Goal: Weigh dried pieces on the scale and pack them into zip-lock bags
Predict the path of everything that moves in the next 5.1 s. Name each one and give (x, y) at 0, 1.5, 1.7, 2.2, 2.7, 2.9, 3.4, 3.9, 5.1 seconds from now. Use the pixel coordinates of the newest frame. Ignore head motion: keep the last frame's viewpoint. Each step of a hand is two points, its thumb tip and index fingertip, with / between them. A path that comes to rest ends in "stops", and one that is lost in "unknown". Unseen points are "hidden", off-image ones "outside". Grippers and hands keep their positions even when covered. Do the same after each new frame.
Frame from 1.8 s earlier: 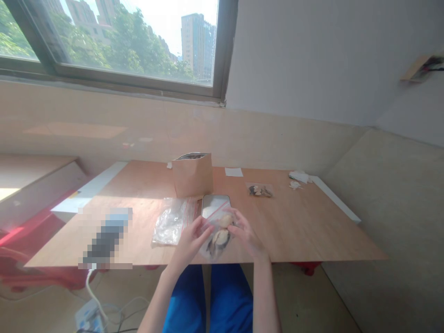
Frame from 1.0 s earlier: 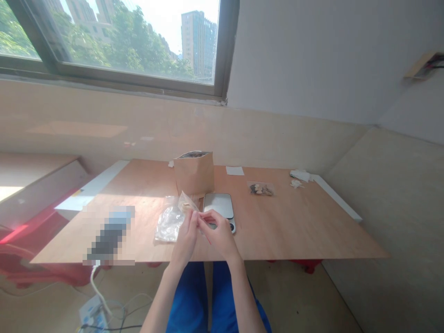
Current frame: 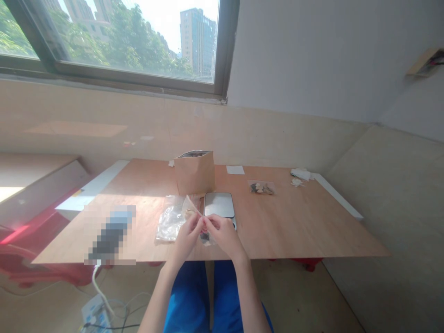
clear zip-lock bag with red seal: (197, 217) (205, 227) (205, 227) (215, 214) (206, 225) (206, 226) (207, 227) (197, 226) (189, 220)
handful of pale dried pieces: hidden hidden hidden hidden hidden hidden (209, 218) (205, 224) (193, 150)
left hand: (205, 218)/(204, 225) (206, 217)/(204, 232) (207, 218)/(205, 231) (191, 216)/(196, 226) (193, 215)/(201, 211) (192, 216)/(196, 209) (194, 216)/(202, 217) (182, 214)/(191, 212) (181, 210)/(184, 220)
right hand: (205, 219)/(200, 227) (207, 218)/(207, 225) (205, 219)/(205, 226) (234, 204)/(234, 210) (220, 211)/(217, 210) (208, 218)/(207, 207) (201, 219)/(205, 209) (196, 228)/(200, 222) (194, 152)/(191, 147)

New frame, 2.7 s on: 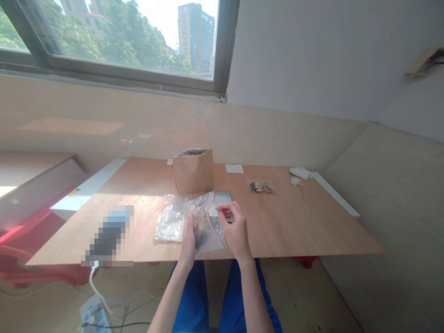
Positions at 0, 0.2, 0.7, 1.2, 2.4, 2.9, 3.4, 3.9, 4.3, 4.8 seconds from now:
clear zip-lock bag with red seal: (205, 225) (206, 225) (206, 226) (196, 226) (188, 219) stops
handful of pale dried pieces: hidden hidden (209, 218) (204, 224) (192, 149) (192, 152) hidden hidden hidden hidden
left hand: (192, 214)/(200, 210) (191, 215)/(196, 208) (194, 215)/(202, 216) (181, 214)/(190, 211) (180, 209)/(183, 219) stops
right hand: (220, 211)/(217, 209) (208, 218)/(206, 206) (201, 219)/(204, 208) (196, 228)/(200, 222) (193, 151)/(190, 145) (192, 154)/(190, 151) (193, 154)/(192, 147) (198, 215)/(194, 220) (183, 233)/(192, 230) (183, 236)/(195, 235)

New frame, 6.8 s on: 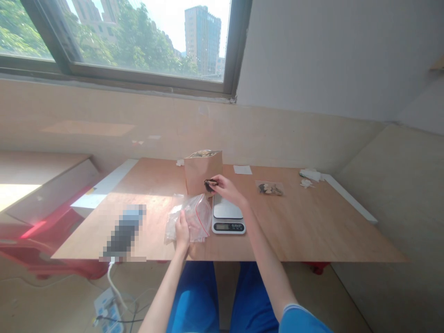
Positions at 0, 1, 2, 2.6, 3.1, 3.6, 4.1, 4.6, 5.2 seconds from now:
clear zip-lock bag with red seal: (196, 218) (197, 219) (213, 225) (191, 216) (188, 219) hidden hidden hidden hidden
clear zip-lock bag with red seal: (270, 189) (270, 189) (270, 189) (270, 188) (267, 197) (243, 235) (226, 223) (223, 232) (231, 223)
handful of dark dried pieces: (210, 185) (205, 155) hidden hidden hidden hidden hidden hidden hidden
left hand: (182, 211)/(190, 214) (184, 210)/(191, 215) (200, 216)/(197, 214) (191, 214)/(191, 203) (198, 220)/(197, 212) (235, 225)/(231, 234) (221, 214)/(221, 228) (223, 218)/(220, 230) (210, 212)/(212, 224)
right hand: (208, 183)/(210, 183) (210, 153)/(209, 147) (235, 206)/(230, 209) (259, 193)/(260, 186) (268, 201)/(265, 199) (264, 208)/(253, 213) (222, 225)/(223, 236) (220, 223)/(218, 235) (244, 214)/(249, 227)

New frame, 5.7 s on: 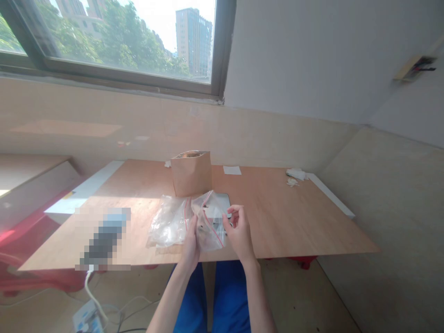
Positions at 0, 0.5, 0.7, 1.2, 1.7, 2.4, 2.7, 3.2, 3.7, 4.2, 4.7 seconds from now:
clear zip-lock bag with red seal: (208, 223) (209, 222) (210, 223) (207, 226) (201, 227) (180, 224) stops
handful of dark and tan dried pieces: hidden hidden (212, 211) (211, 216) (215, 220) (205, 184) (197, 143) (188, 153) (191, 155) (191, 155) hidden
left hand: (198, 215)/(204, 210) (201, 219)/(200, 212) (200, 220)/(202, 210) (199, 218)/(202, 209) (188, 215)/(196, 214) (170, 214)/(177, 218) (171, 216)/(179, 220) (172, 216)/(180, 221) (172, 216)/(180, 221) (170, 216)/(179, 220) (173, 217)/(178, 216)
right hand: (225, 214)/(226, 215) (208, 224)/(215, 202) (209, 222)/(214, 202) (204, 222)/(211, 210) (204, 223)/(210, 212) (202, 186)/(207, 177) (192, 148)/(194, 138) (187, 155)/(185, 149) (192, 158)/(186, 152) (198, 205)/(191, 208) (177, 240)/(178, 237)

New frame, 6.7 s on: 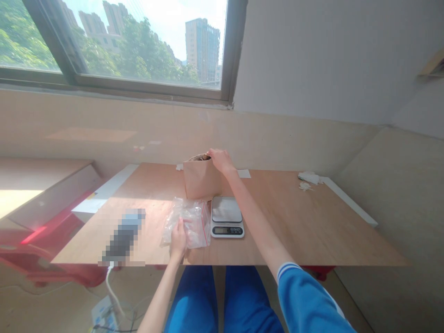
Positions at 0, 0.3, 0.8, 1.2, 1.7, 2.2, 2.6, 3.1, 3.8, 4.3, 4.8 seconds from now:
clear zip-lock bag with red seal: (192, 227) (193, 227) (205, 233) (192, 224) (196, 218) (200, 220) stops
bunch of brown dried pieces: hidden hidden hidden hidden hidden hidden hidden hidden (218, 151) (234, 201) (232, 206)
left hand: (181, 218)/(190, 223) (182, 218)/(191, 223) (192, 223)/(196, 224) (177, 208)/(171, 205) (197, 219)/(197, 210) (197, 221)/(198, 209) (194, 217)/(197, 213) (210, 155)/(212, 152) (215, 152)/(215, 150) (236, 194)/(234, 195) (230, 190)/(230, 190)
right hand: (212, 154)/(207, 157) (216, 157)/(212, 153) (217, 212)/(214, 219) (239, 220)/(234, 220) (254, 228)/(248, 226) (263, 208)/(259, 204) (262, 214)/(258, 208) stops

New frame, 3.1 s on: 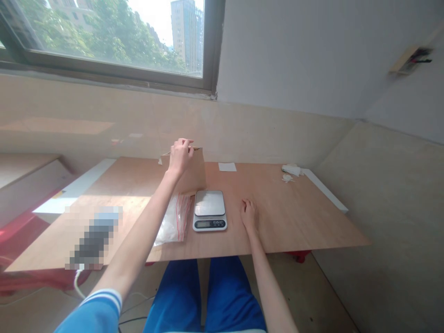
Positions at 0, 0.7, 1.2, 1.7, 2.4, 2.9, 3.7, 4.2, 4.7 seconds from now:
bunch of brown dried pieces: hidden (195, 143) (213, 195) (211, 200) stops
left hand: (191, 148)/(193, 144) (196, 145)/(196, 142) (219, 188)/(217, 189) (213, 184)/(213, 184) (189, 153)/(189, 159) (192, 151)/(189, 156) (200, 201)/(202, 205) (206, 207)/(209, 212) (184, 157)/(188, 155)

